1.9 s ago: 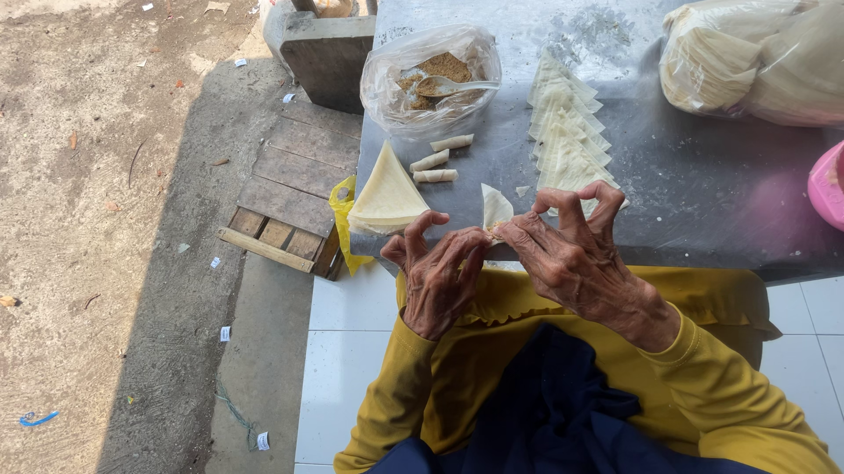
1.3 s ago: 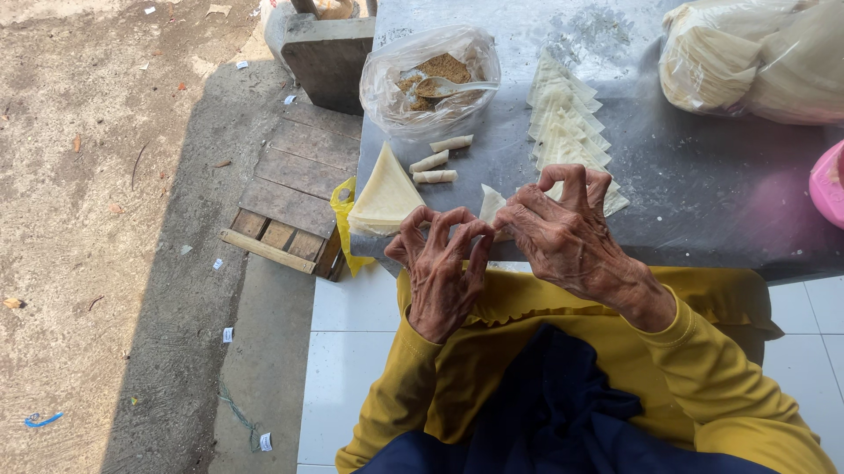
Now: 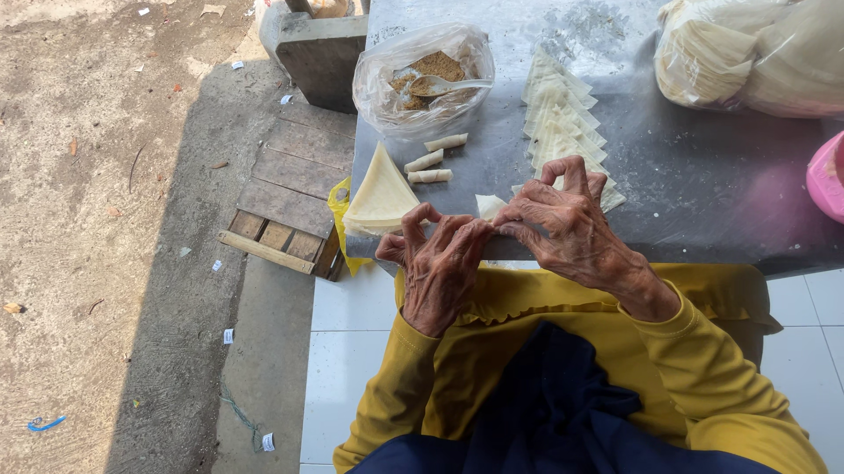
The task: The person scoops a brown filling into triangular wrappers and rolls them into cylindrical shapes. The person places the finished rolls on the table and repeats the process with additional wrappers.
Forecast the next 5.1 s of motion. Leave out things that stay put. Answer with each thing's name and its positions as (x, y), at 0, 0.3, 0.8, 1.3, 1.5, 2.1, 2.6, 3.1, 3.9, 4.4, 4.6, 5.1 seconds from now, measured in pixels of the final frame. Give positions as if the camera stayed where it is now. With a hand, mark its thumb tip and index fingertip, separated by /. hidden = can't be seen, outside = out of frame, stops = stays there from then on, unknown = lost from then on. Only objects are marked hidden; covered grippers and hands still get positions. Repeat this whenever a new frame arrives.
triangular pastry wrapper with filling: (489, 213) (489, 208) (488, 207) (486, 203) (487, 205) (487, 201) (479, 195) (475, 171) (470, 163) (447, 153) (432, 163) (436, 164)
left hand: (482, 239)/(487, 224) (476, 233)/(485, 221) (484, 232)/(490, 220) (482, 227)/(487, 215) (481, 223)/(483, 214) (480, 220)/(483, 208) (454, 243)/(435, 227) (507, 285)/(480, 269) (498, 274)/(468, 254) (498, 271)/(467, 250) (497, 268)/(467, 250) (492, 267)/(459, 248)
right hand: (504, 235)/(501, 217) (502, 226)/(503, 215) (500, 228)/(503, 214) (504, 210)/(507, 206) (505, 215)/(506, 205) (503, 209)/(498, 200) (497, 206)/(490, 178) (469, 193)/(476, 141) (476, 172)/(471, 159) (451, 163)/(452, 152) (435, 159)/(420, 155) (590, 209)/(594, 192)

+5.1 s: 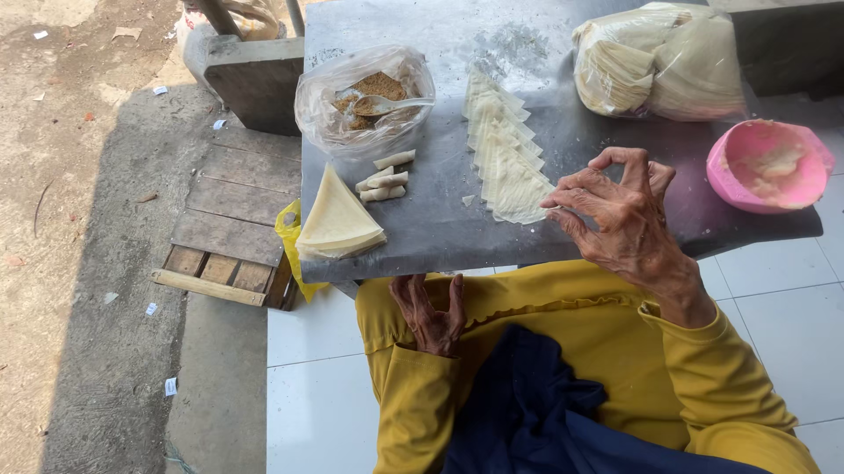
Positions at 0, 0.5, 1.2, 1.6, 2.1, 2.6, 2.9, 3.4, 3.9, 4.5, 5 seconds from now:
triangular pastry wrapper with filling: (520, 200) (534, 200) (542, 153) (549, 107) (540, 40) (447, 194) (448, 219) stops
metal spoon: (386, 105) (386, 105) (386, 105) (386, 105) (386, 105) (386, 105) (386, 105) (403, 119) (408, 119) (460, 175) (472, 205)
left hand: (459, 279)/(427, 262) (495, 276)/(488, 258) (519, 244)/(509, 211) (518, 241)/(507, 212) (520, 241)/(506, 209) (453, 249)/(432, 220) (448, 255)/(438, 239) (450, 258)/(440, 243) (452, 264)/(434, 237) (438, 256)/(401, 232) (429, 248)/(419, 237)
right hand: (545, 218)/(547, 202) (551, 221)/(558, 210) (564, 150)/(569, 137) (567, 86)/(572, 79) (547, 31)/(549, 31) (459, 223)/(459, 211) (456, 202)/(455, 183) (411, 130)/(416, 122) (418, 106)/(416, 109) (497, 161)/(492, 161) (503, 204)/(501, 192)

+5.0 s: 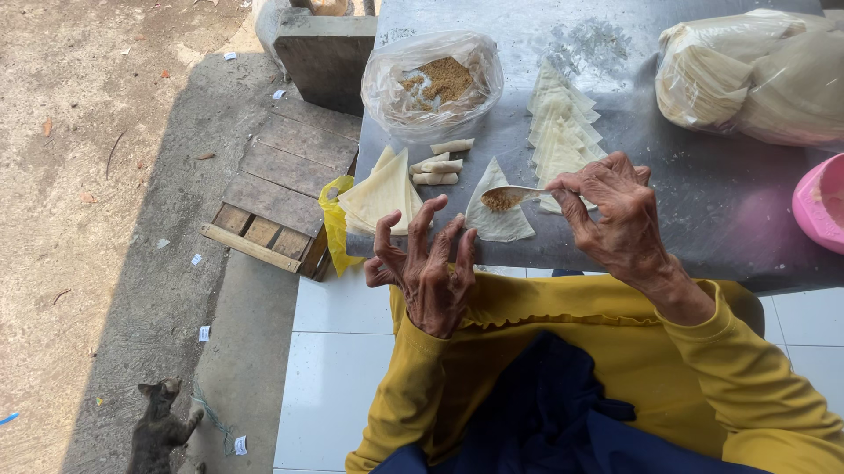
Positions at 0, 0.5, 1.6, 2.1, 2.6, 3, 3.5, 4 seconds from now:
metal spoon: (518, 195) (512, 202) (447, 91) stops
left hand: (469, 235)/(460, 222) (464, 227)/(461, 224) (477, 232)/(477, 223) (482, 231)/(481, 225) stops
right hand: (552, 197)/(553, 184) (553, 213)/(548, 202) (529, 228)/(531, 219) (545, 234)/(536, 219) (524, 223)/(514, 207) (535, 221)/(527, 207) (534, 229)/(526, 216) (504, 226)/(503, 210)

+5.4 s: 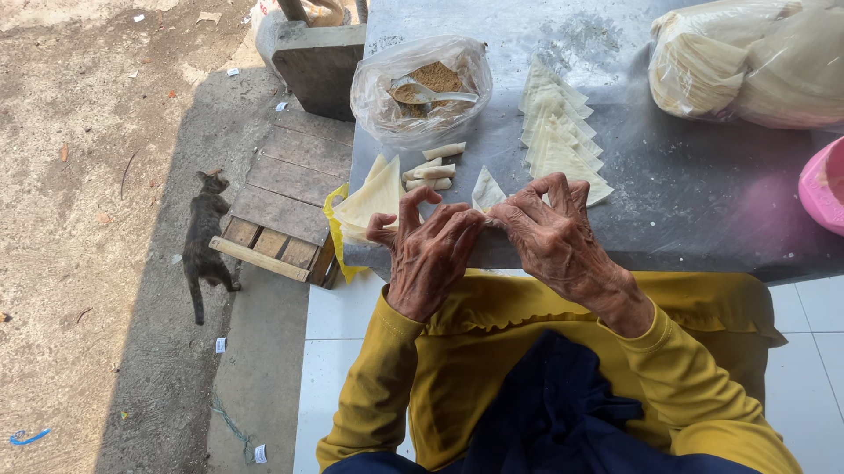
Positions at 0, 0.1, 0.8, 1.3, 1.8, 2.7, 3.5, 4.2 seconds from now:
triangular pastry wrapper with filling: (487, 200) (488, 199) (482, 193) (486, 205) (486, 208) (487, 205) (476, 196) (474, 176)
left hand: (479, 228)/(481, 215) (476, 222)/(478, 214) (481, 226)/(481, 214) (476, 235)/(483, 224) (483, 236)/(483, 226) (477, 226)/(479, 215) (444, 234)/(434, 213) (493, 291)/(457, 271)
right hand: (504, 227)/(493, 213) (504, 224)/(494, 210) (495, 208)/(496, 198) (499, 228)/(501, 215) (503, 220)/(502, 213) (499, 220)/(497, 208) (492, 211)/(489, 182) (485, 198)/(487, 146)

